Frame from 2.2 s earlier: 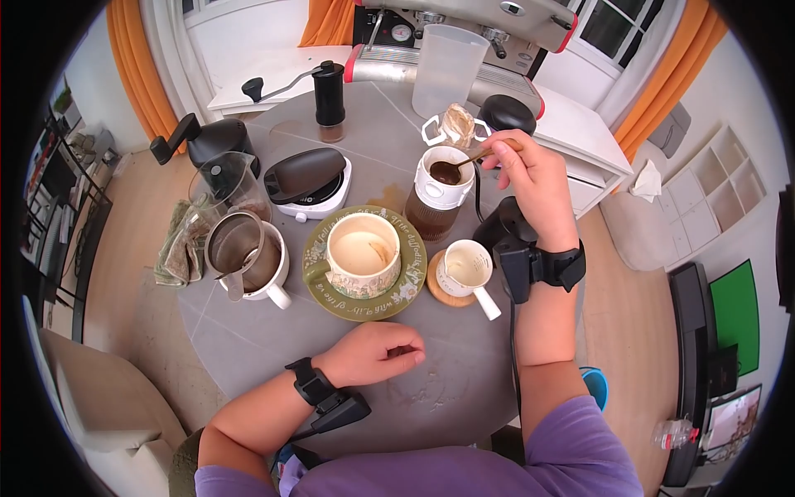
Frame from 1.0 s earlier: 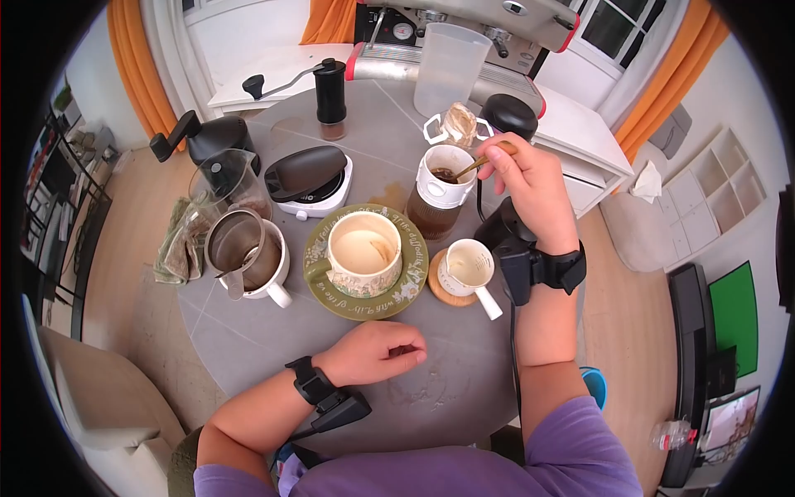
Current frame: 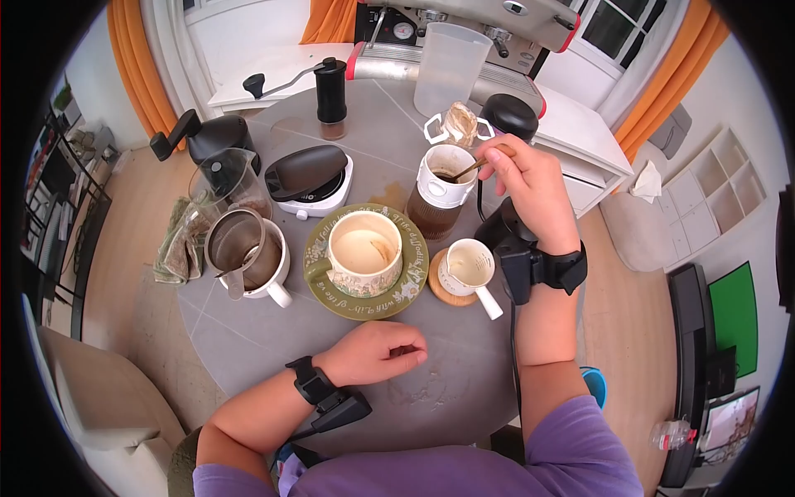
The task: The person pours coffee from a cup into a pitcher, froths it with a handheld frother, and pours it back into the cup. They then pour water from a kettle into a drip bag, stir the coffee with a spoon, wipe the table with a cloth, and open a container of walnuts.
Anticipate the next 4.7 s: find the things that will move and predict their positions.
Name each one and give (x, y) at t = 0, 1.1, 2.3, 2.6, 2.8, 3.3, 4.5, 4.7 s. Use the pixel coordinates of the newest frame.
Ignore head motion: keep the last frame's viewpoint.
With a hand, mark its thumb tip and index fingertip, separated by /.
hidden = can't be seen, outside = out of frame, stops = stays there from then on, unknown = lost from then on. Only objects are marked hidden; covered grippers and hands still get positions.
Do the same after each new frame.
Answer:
gold long-handled spoon: (475, 166) (477, 164) (483, 167) (483, 166) (486, 157) (483, 166) (476, 168) (472, 185)
right hand: (491, 151)/(482, 153) (495, 146)/(485, 149) (500, 155)/(489, 154) (500, 154)/(491, 154) (502, 151)/(493, 150) (497, 160)/(486, 160) (490, 165)/(483, 163) (485, 188)/(481, 180)

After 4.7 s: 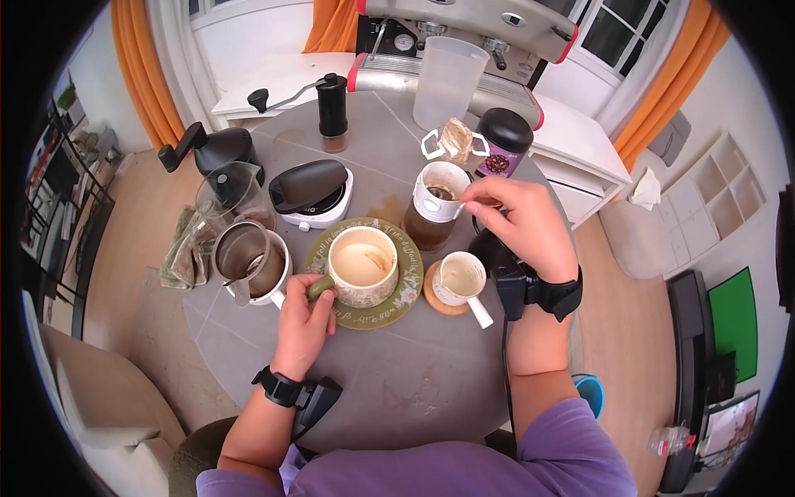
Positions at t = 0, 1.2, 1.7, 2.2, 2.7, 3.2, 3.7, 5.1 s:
gold long-handled spoon: (462, 203) (471, 184) (468, 195) (471, 192) (479, 186) (482, 152) (370, 279) (348, 296)
right hand: (475, 205)/(471, 198) (487, 192)/(485, 186) (480, 197)/(477, 191) (486, 192)/(482, 187) (498, 184)/(493, 182) (529, 171)/(518, 161) (395, 317)/(388, 308) (437, 227)/(428, 152)

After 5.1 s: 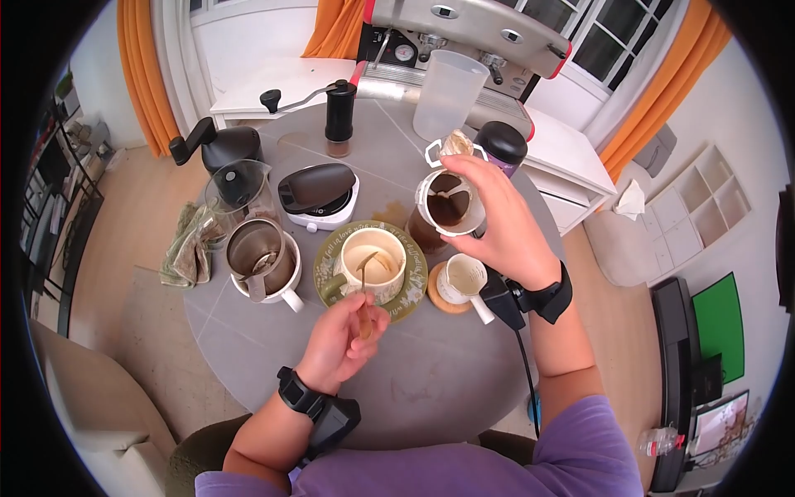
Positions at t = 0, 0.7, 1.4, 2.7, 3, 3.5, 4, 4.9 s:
gold long-handled spoon: (364, 293) (364, 288) (363, 285) (371, 289) (380, 291) (417, 263) (539, 177) (486, 191)
white coffee filter cup: (451, 203) (458, 179) (453, 195) (446, 198) (448, 198) (448, 198) (448, 198) (455, 201)
left hand: (358, 293)/(373, 298) (359, 293)/(371, 297) (363, 297)/(371, 294) (374, 310)/(382, 300) (384, 313)/(393, 305) (419, 289)/(428, 286) (435, 220)/(421, 162) (441, 225)/(465, 168)
right hand: (452, 229)/(452, 162) (459, 197)/(465, 146) (457, 213)/(456, 162) (457, 224)/(443, 174) (453, 272)/(434, 242) (440, 318)/(434, 313) (559, 185)/(554, 180) (500, 195)/(492, 189)

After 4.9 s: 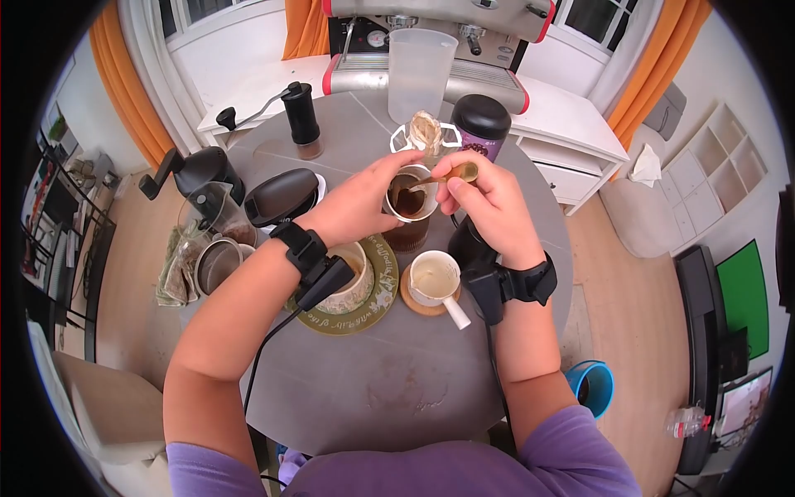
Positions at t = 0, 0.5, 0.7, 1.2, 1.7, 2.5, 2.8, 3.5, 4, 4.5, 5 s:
gold long-handled spoon: (434, 180) (436, 184) (435, 187) (437, 191) (440, 191) (440, 196) (442, 193) (444, 187) (444, 188) (447, 186) (450, 183)
left hand: (400, 223)/(418, 155) (397, 215)/(429, 154) (393, 215)/(431, 155) (393, 213)/(435, 154) (389, 210)/(439, 157) (389, 207)/(433, 154) (398, 211)/(437, 158) (400, 210)/(439, 179) (396, 207)/(438, 180) (392, 203)/(442, 175) (394, 198)/(445, 173)
right hand: (451, 182)/(442, 177) (462, 184)/(446, 178) (463, 186)/(444, 182) (460, 186)/(444, 185) (470, 186)/(450, 186) (460, 189)/(445, 191) (466, 182)/(450, 185) (472, 182)/(453, 184) (468, 185)/(453, 186) (470, 183)/(453, 184) (471, 179)/(457, 180)

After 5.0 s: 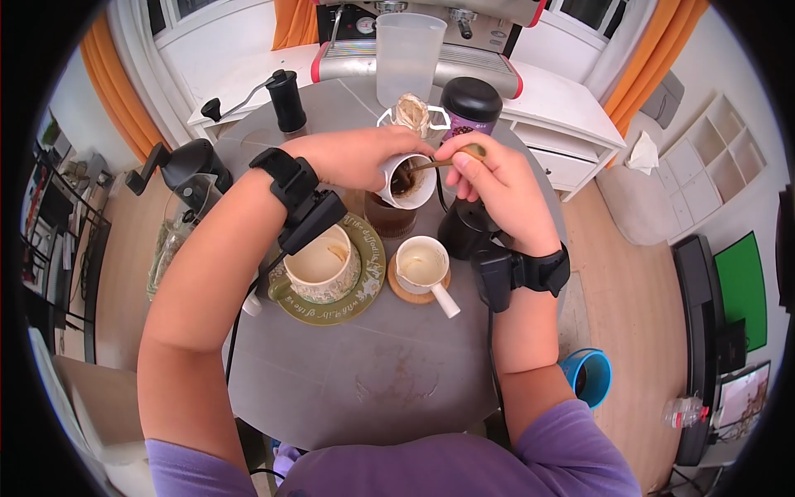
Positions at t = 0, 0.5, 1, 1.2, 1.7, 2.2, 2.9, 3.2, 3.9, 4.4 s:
left hand: (377, 182)/(431, 155) (378, 181)/(428, 158) (369, 180)/(422, 153) (372, 190)/(422, 158) (386, 208)/(429, 158) (382, 203)/(429, 158) (380, 203)/(428, 162) (381, 202)/(429, 161) (379, 205)/(424, 153) (374, 191)/(426, 144)

